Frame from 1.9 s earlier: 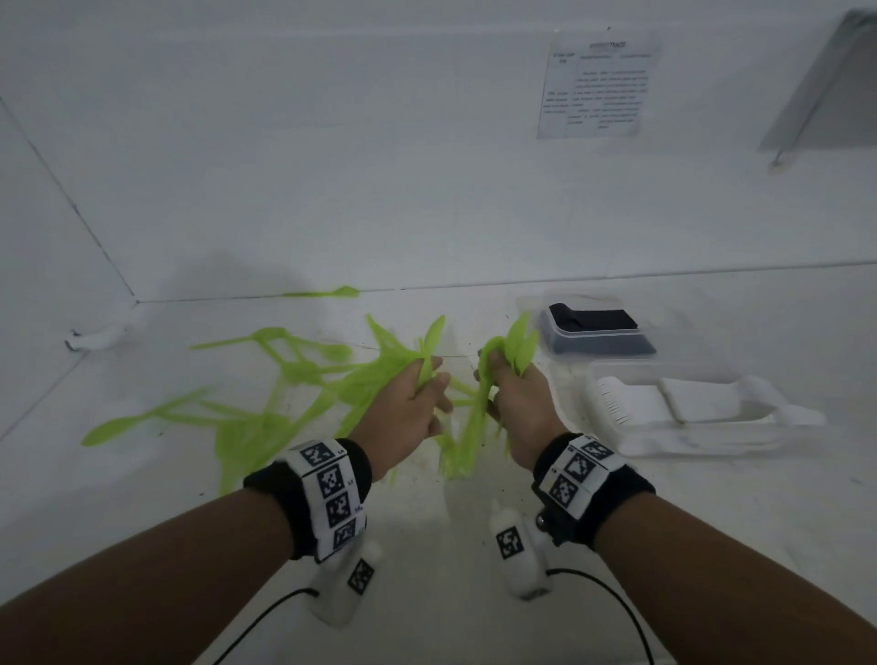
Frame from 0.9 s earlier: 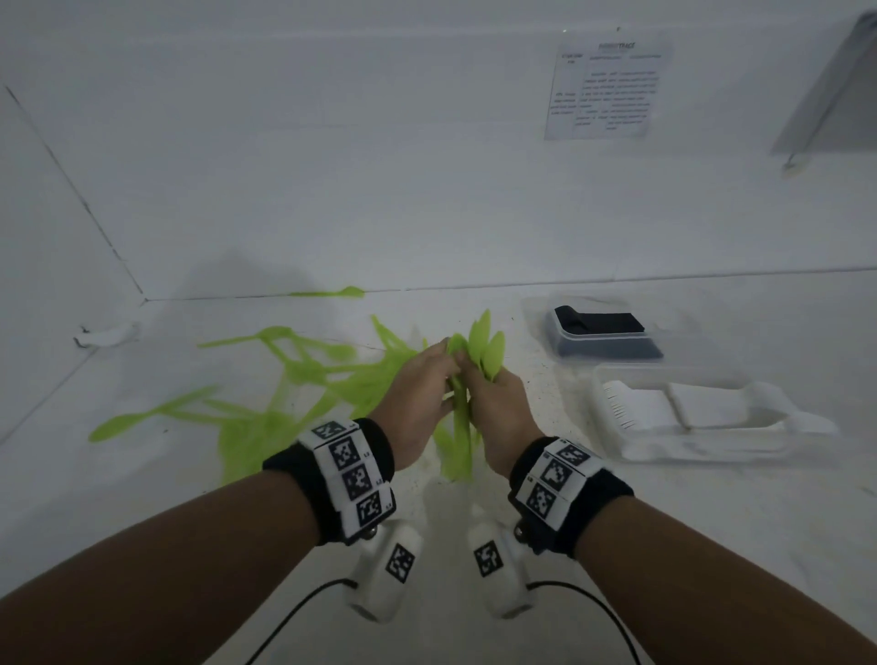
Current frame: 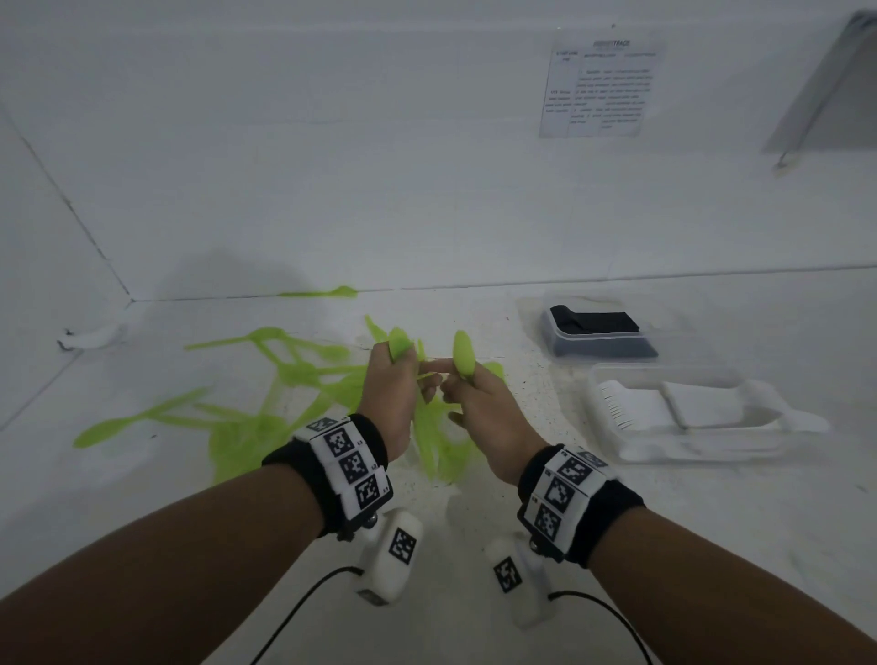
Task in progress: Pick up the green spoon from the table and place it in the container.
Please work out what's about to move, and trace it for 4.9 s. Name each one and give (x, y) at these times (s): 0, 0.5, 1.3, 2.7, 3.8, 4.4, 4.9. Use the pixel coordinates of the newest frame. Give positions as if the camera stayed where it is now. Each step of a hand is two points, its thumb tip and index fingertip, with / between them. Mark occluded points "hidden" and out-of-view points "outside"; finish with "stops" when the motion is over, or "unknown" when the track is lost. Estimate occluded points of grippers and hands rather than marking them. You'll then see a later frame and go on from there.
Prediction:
stack of green plastic spoons: (430, 377) (417, 369) (422, 368) (698, 292) (662, 307) stops
left hand: (412, 350)/(416, 351) (430, 346)/(422, 338) (438, 376)/(400, 316) (651, 301)/(647, 297) (619, 315)/(619, 313) (582, 271)/(547, 234) (372, 366)/(334, 347)
right hand: (452, 376)/(426, 367) (435, 386)/(406, 383) (436, 366)/(433, 356) (716, 295)/(697, 301) (692, 304)/(690, 307) (600, 256)/(594, 242) (398, 340)/(406, 320)

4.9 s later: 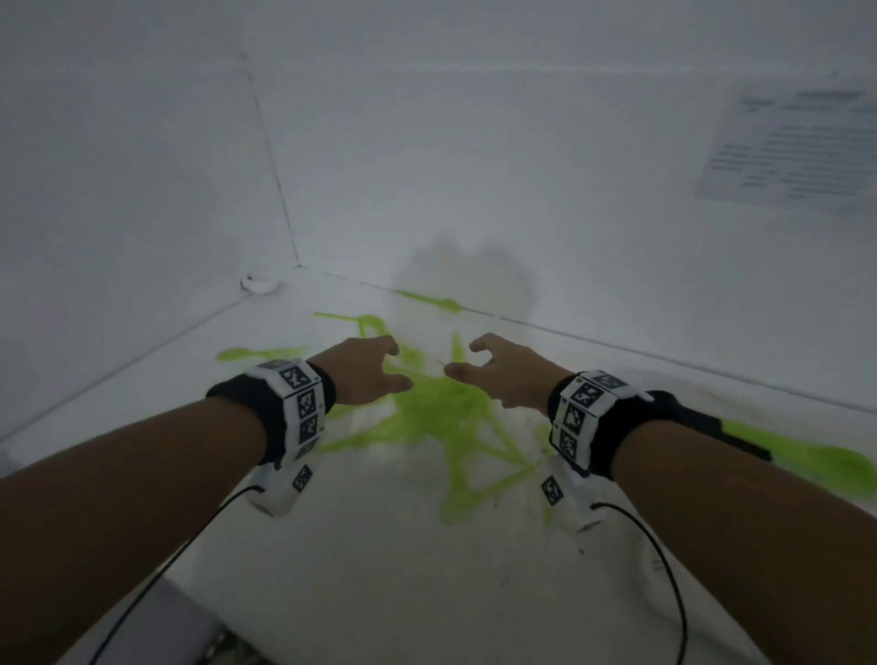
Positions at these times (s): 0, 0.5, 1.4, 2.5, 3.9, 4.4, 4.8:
small bunch of green plastic spoons: hidden hidden (230, 352) (301, 342) (327, 327) (346, 315) (331, 302)
bunch of green plastic spoons: hidden hidden (291, 364) (344, 306) (392, 318) (415, 310) (422, 310)
left hand: (414, 379)/(396, 351) (262, 401)/(258, 379) (231, 365)/(223, 362) (285, 344)/(292, 342) (316, 348)/(313, 338) (337, 317)/(340, 311) (321, 308)/(309, 306)
right hand: (442, 364)/(470, 348) (348, 392)/(357, 383) (295, 369)/(303, 370) (341, 311)/(354, 325) (403, 327)/(405, 327) (410, 324)/(432, 308) (418, 321)/(430, 320)

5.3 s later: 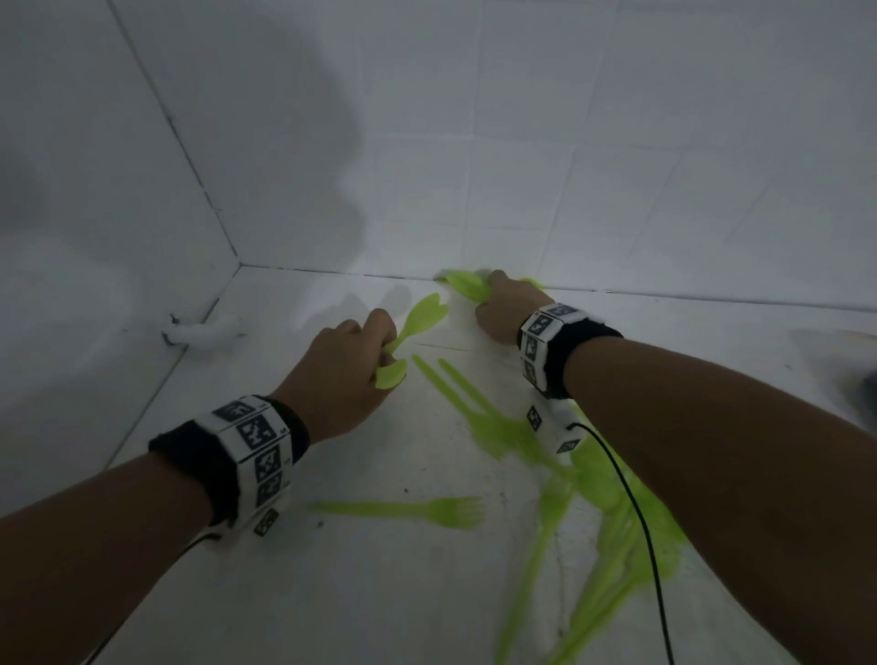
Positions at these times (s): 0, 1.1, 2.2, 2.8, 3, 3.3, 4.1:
small bunch of green plastic spoons: (400, 340) (560, 506) (570, 489) (608, 467) (639, 470) (704, 537) (641, 537)
bunch of green plastic spoons: (474, 289) (639, 420) (616, 426) (742, 332) (854, 343) (867, 423) (740, 486)
left hand: (389, 359)/(381, 355) (569, 539)/(561, 500) (542, 493)/(543, 466) (585, 477)/(618, 416) (621, 487)/(646, 436) (717, 572)/(688, 540) (612, 544)/(614, 537)
right hand: (483, 304)/(492, 283) (631, 462)/(662, 443) (632, 462)/(648, 449) (736, 346)/(732, 365) (852, 343)/(824, 349) (848, 433)/(852, 448) (781, 514)/(737, 478)

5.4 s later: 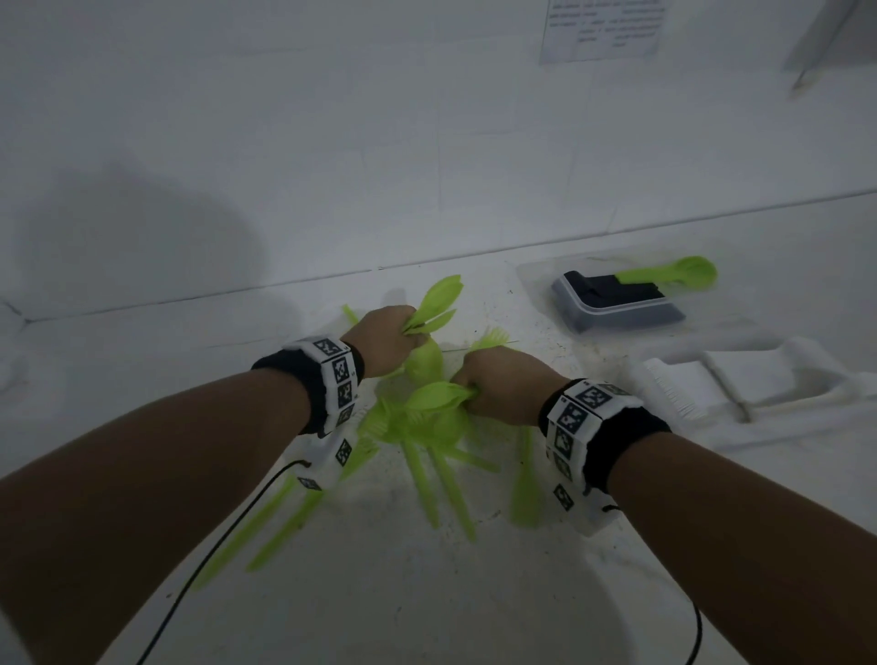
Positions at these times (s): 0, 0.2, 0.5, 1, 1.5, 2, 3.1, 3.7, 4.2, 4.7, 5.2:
small bunch of green plastic spoons: (422, 315) (382, 291) (267, 280) (222, 308) (253, 344) (280, 368) (393, 419) (324, 423) (325, 431) (320, 401) (233, 439)
bunch of green plastic spoons: (447, 398) (432, 362) (414, 313) (371, 313) (353, 327) (351, 271) (515, 390) (470, 358) (447, 377) (442, 364) (364, 380)
left hand: (425, 333)/(412, 342) (388, 307)/(383, 322) (286, 301)/(290, 314) (263, 339)/(254, 342) (270, 346)/(269, 358) (295, 375)/(290, 386) (402, 457)/(385, 430) (347, 442)/(317, 442) (344, 451)/(321, 441) (336, 427)/(321, 403) (248, 468)/(264, 467)
right hand: (464, 402)/(458, 412) (445, 374)/(432, 374) (402, 330)/(408, 336) (376, 331)/(394, 335) (368, 342)/(383, 342) (340, 294)/(351, 296) (524, 418)/(546, 389) (454, 382)/(477, 362) (415, 399)/(435, 399) (422, 383)/(425, 397) (347, 400)/(351, 423)

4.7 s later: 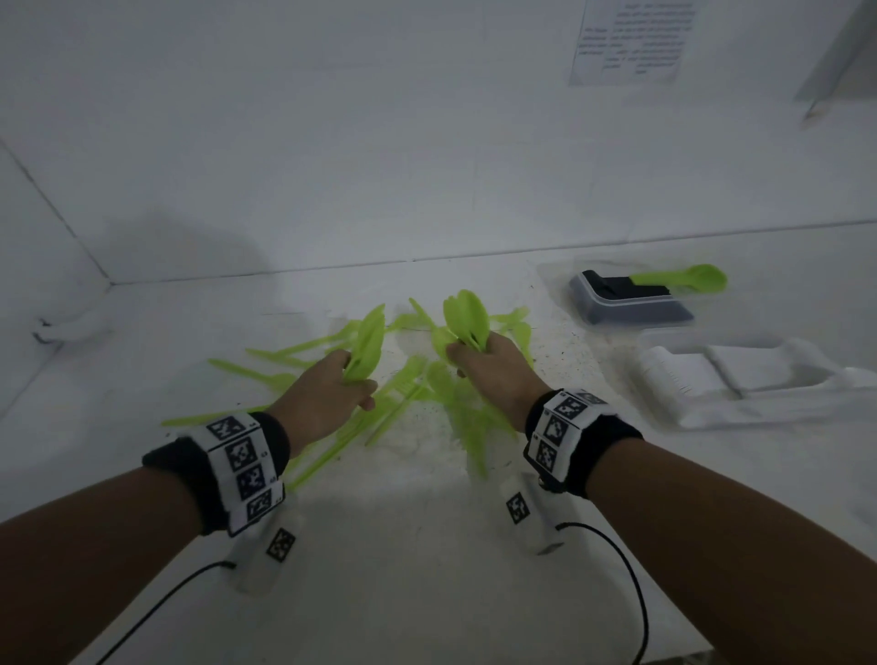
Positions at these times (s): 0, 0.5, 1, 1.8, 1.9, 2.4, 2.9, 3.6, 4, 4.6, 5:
small bunch of green plastic spoons: (362, 357) (290, 378) (316, 360) (324, 331) (324, 330) (376, 331) (374, 332) (374, 330) (384, 348) (371, 346) (373, 336)
bunch of green plastic spoons: (469, 332) (402, 341) (379, 337) (433, 318) (440, 316) (438, 324) (432, 327) (429, 326) (419, 327) (427, 330) (407, 328)
left hand: (375, 378)/(361, 361) (301, 403)/(312, 405) (344, 373)/(358, 375) (344, 341)/(347, 354) (340, 342)/(335, 358) (384, 338)/(391, 348) (381, 340)/(395, 343) (375, 343)/(392, 354) (386, 346)/(386, 376) (372, 351)/(376, 349) (376, 352)/(373, 351)
right hand: (451, 347)/(452, 360) (385, 357)/(388, 375) (350, 346)/(353, 362) (408, 309)/(396, 329) (419, 305)/(406, 321) (412, 314)/(403, 332) (403, 319)/(392, 336) (401, 320)/(390, 345) (387, 319)/(380, 341) (396, 313)/(386, 339) (366, 322)/(363, 342)

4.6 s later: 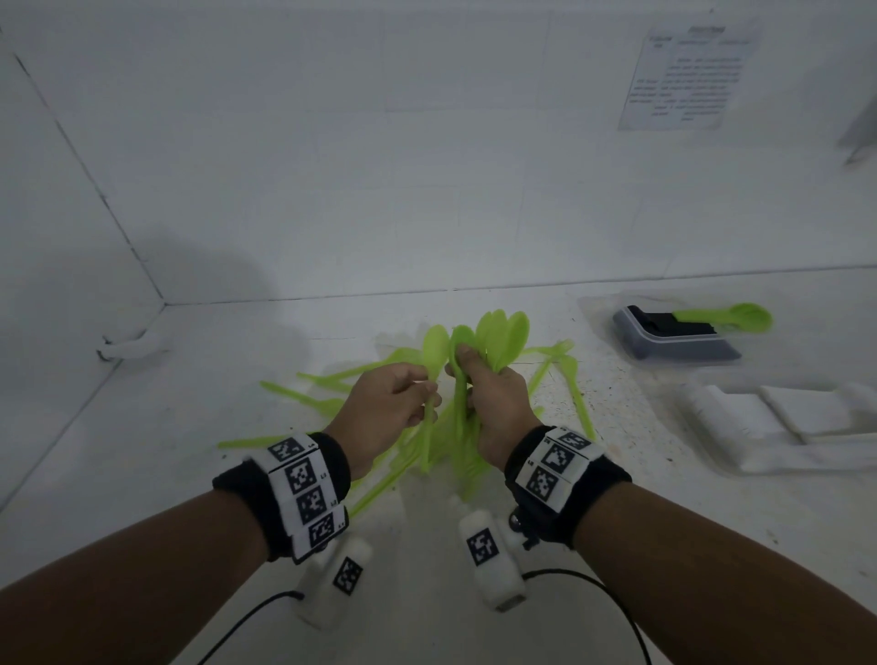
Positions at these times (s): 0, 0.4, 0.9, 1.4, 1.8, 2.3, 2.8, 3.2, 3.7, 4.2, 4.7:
small bunch of green plastic spoons: (432, 377) (435, 367) (418, 369) (450, 363) (490, 378) (526, 388) (505, 389) (489, 378) (506, 382) (500, 373) (542, 386)
bunch of green plastic spoons: (485, 362) (467, 360) (469, 360) (474, 367) (531, 380) (586, 390) (585, 384) (546, 393) (536, 388) (570, 378) (591, 379)
left hand: (433, 382)/(436, 380) (437, 383)/(434, 382) (432, 385)/(434, 380) (475, 354)/(472, 359) (507, 377)/(507, 368) (549, 365)/(532, 372) (510, 361)/(506, 373) (500, 368)/(497, 367) (519, 374)/(519, 371) (506, 373)/(506, 370) (548, 367)/(552, 371)
right hand: (456, 345)/(444, 370) (429, 353)/(422, 373) (445, 352)/(450, 369) (450, 388)/(447, 339) (514, 376)/(495, 366) (564, 393)/(548, 382) (569, 378)/(578, 370) (530, 389)/(527, 413) (512, 392)/(484, 390) (563, 373)/(568, 362) (570, 378)/(548, 408)

